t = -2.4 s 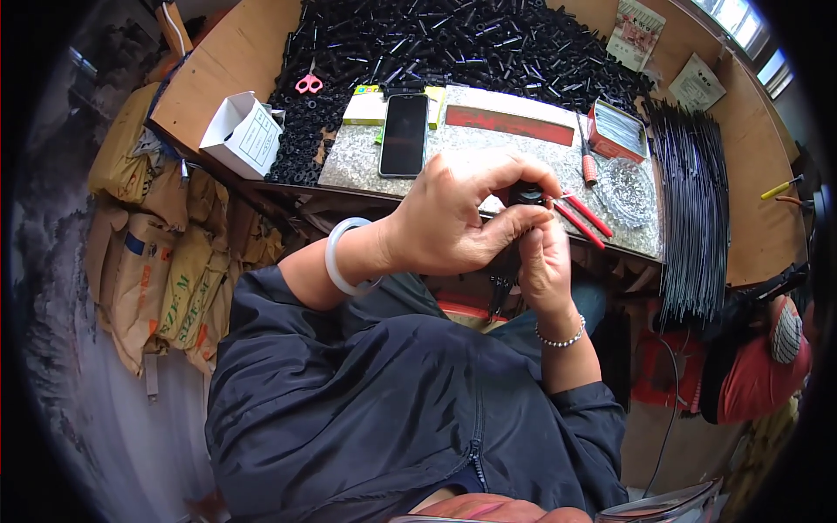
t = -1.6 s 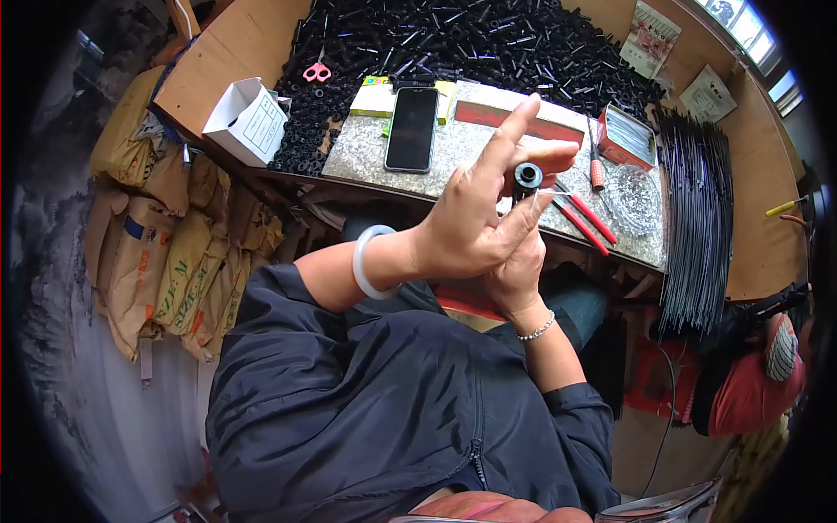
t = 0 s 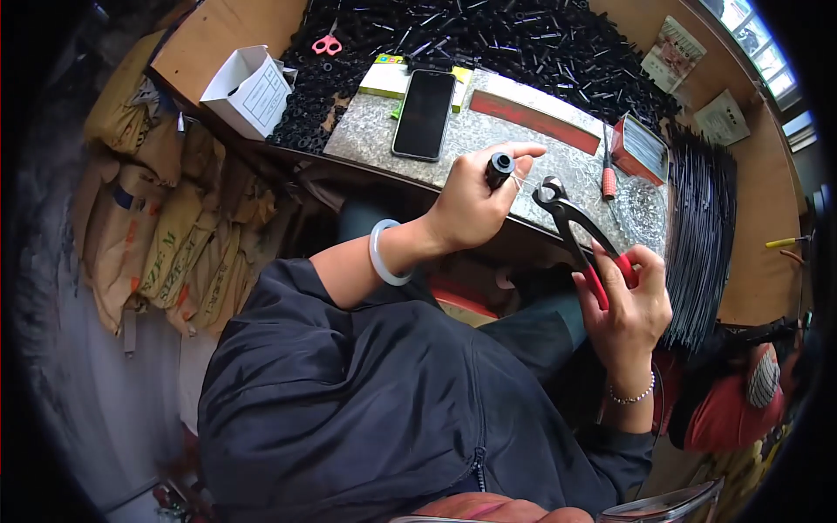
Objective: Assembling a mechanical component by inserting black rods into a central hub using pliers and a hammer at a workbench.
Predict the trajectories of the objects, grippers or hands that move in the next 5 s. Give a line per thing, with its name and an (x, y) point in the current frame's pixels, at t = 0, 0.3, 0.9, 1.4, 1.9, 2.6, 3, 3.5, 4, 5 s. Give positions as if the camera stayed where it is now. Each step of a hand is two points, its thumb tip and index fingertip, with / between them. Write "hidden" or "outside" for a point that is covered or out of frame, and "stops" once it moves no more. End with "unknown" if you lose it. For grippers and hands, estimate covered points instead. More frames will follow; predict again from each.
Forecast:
black hub with attached rods: (500, 167) (500, 168) (501, 202) (501, 205) (505, 199) (506, 199) (505, 192) (525, 207) (527, 219) (523, 221)
red-handled pliers: (581, 235) (565, 231) (541, 273) (537, 277) (543, 263) (553, 254) (637, 198) (672, 218) (569, 312) (622, 219)
left hand: (529, 162)/(540, 151) (529, 159)/(541, 152) (530, 197)/(549, 181) (531, 200)/(551, 185) (528, 195)/(549, 181) (530, 192)/(550, 179) (538, 185)/(557, 175) (558, 206)/(573, 190) (559, 223)/(573, 200) (566, 245)/(573, 204)
right hand: (585, 277)/(600, 244) (581, 274)/(594, 250) (550, 328)/(548, 294) (529, 351)/(527, 294) (549, 313)/(540, 263) (543, 280)/(550, 287) (644, 221)/(655, 219) (629, 209)/(617, 213) (553, 240)/(568, 234) (534, 231)/(562, 210)

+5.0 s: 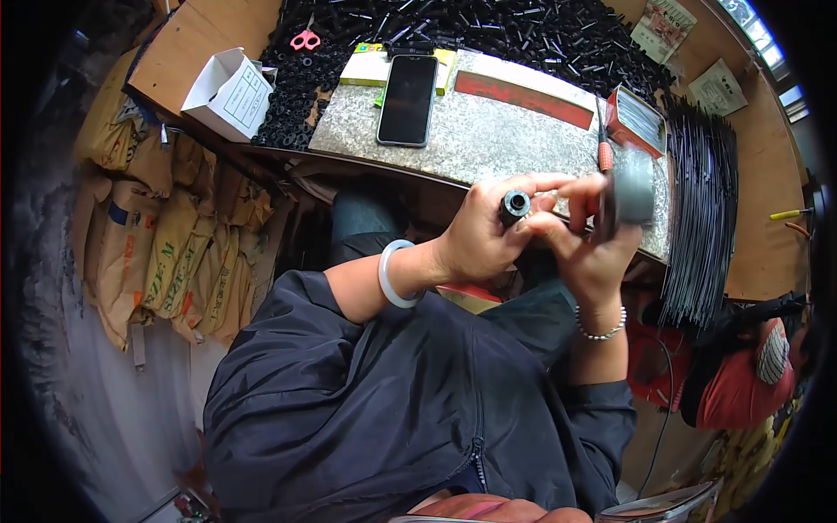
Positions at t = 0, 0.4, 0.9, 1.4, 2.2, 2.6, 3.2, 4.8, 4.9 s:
black hub with attached rods: (515, 205) (486, 159) (497, 172) (498, 158) (554, 195) hidden hidden hidden hidden
red-handled pliers: (621, 199) (555, 237) (564, 239) (562, 230) (592, 199) (590, 185) (594, 196) (600, 205) (600, 205)
left hand: (562, 229)/(568, 185) (527, 152)/(547, 140) (533, 163)/(549, 154) (540, 155)/(558, 151) (499, 262)/(497, 247) (307, 168)/(268, 131) (310, 319)/(287, 298) (441, 238)/(450, 215) (446, 239)/(456, 217)
right hand: (528, 215)/(556, 191) (561, 284)/(550, 242) (585, 283)/(583, 279) (578, 272)/(572, 267) (594, 215)/(611, 196) (602, 214)/(616, 197) (605, 217)/(619, 201) (761, 254)/(763, 263) (762, 252)/(765, 261)

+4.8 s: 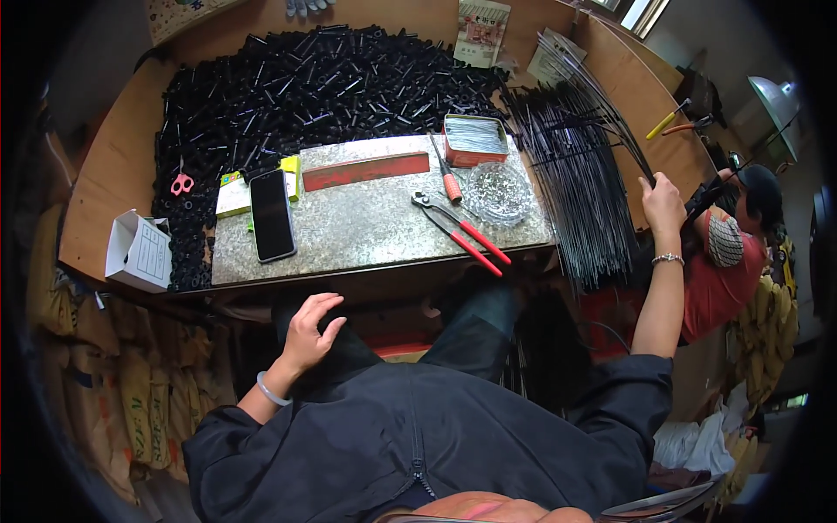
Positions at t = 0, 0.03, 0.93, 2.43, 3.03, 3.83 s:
bundle of thin black rods: (608, 115) (612, 113) (336, 144) (325, 175) (359, 169) (384, 237)
left hand: (342, 321)/(340, 299) (345, 320)/(344, 299) (359, 157)/(358, 115) (352, 170)/(364, 137) (374, 184)/(386, 163) (398, 261)/(409, 233)
right hand: (648, 176)/(656, 181) (648, 173)/(657, 178) (437, 282)/(420, 265) (596, 171)/(592, 172) (439, 290)/(428, 309) (405, 287)/(411, 290)

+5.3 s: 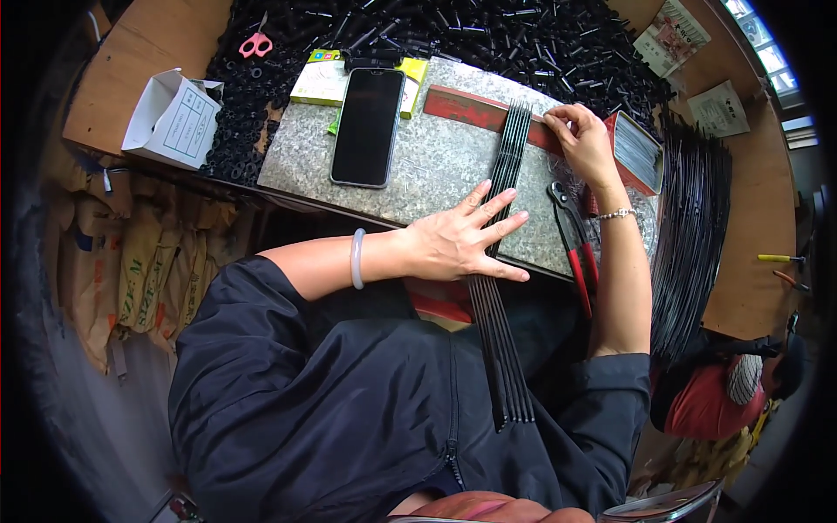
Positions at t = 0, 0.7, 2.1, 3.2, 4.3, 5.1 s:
right hand: (549, 120)/(552, 117) (547, 119)/(551, 118) (548, 118)/(552, 118) (540, 114)/(544, 116) (540, 113)/(537, 109) (539, 112)/(532, 106)

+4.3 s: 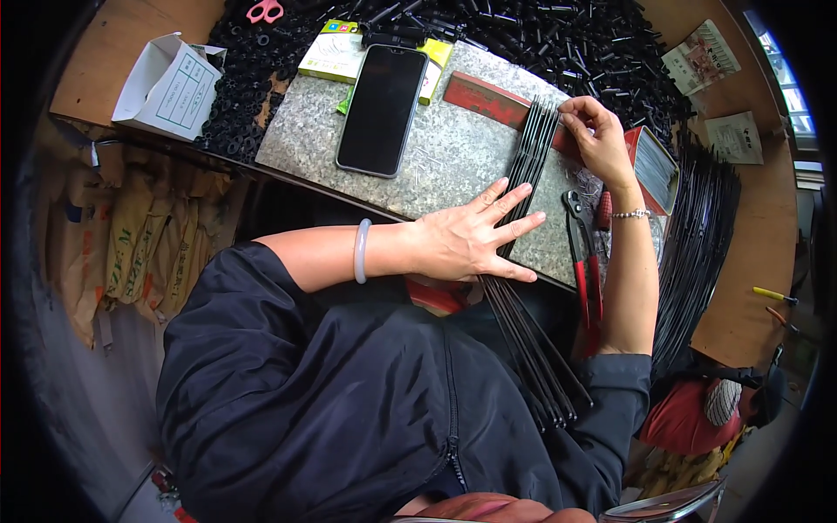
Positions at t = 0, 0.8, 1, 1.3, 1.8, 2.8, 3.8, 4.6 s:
left hand: (488, 257)/(541, 277) (492, 262)/(544, 275) (490, 259)/(544, 274) (488, 259)/(545, 273) (488, 256)/(544, 272) (420, 107)/(406, 35) (492, 282)/(539, 279) (504, 280)/(541, 278)
right hand: (563, 116)/(561, 111) (563, 114)/(556, 106) (561, 114)/(553, 104) (562, 114)/(552, 104) (560, 106)/(549, 97) (644, 163)/(649, 164) (578, 116)/(579, 123) (575, 112)/(573, 115)

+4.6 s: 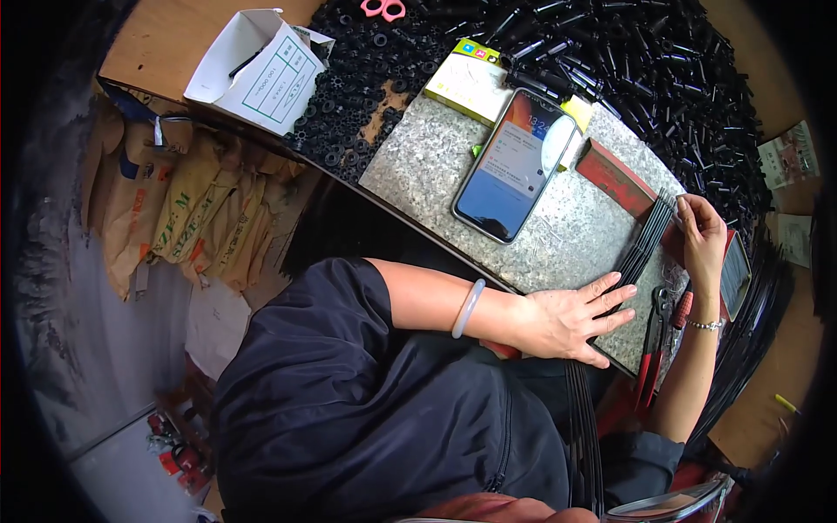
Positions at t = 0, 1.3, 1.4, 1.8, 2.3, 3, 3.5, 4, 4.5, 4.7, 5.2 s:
left hand: (580, 358)/(612, 363) (493, 221)/(481, 122) (495, 219)/(487, 125) (514, 217)/(522, 147) (488, 204)/(485, 126) (489, 206)/(490, 139) (488, 224)/(499, 183) (497, 219)/(501, 156) (503, 221)/(504, 148) (486, 225)/(492, 141) (486, 229)/(497, 177)
right hand: (681, 202)/(678, 203) (733, 249)/(735, 245) stops

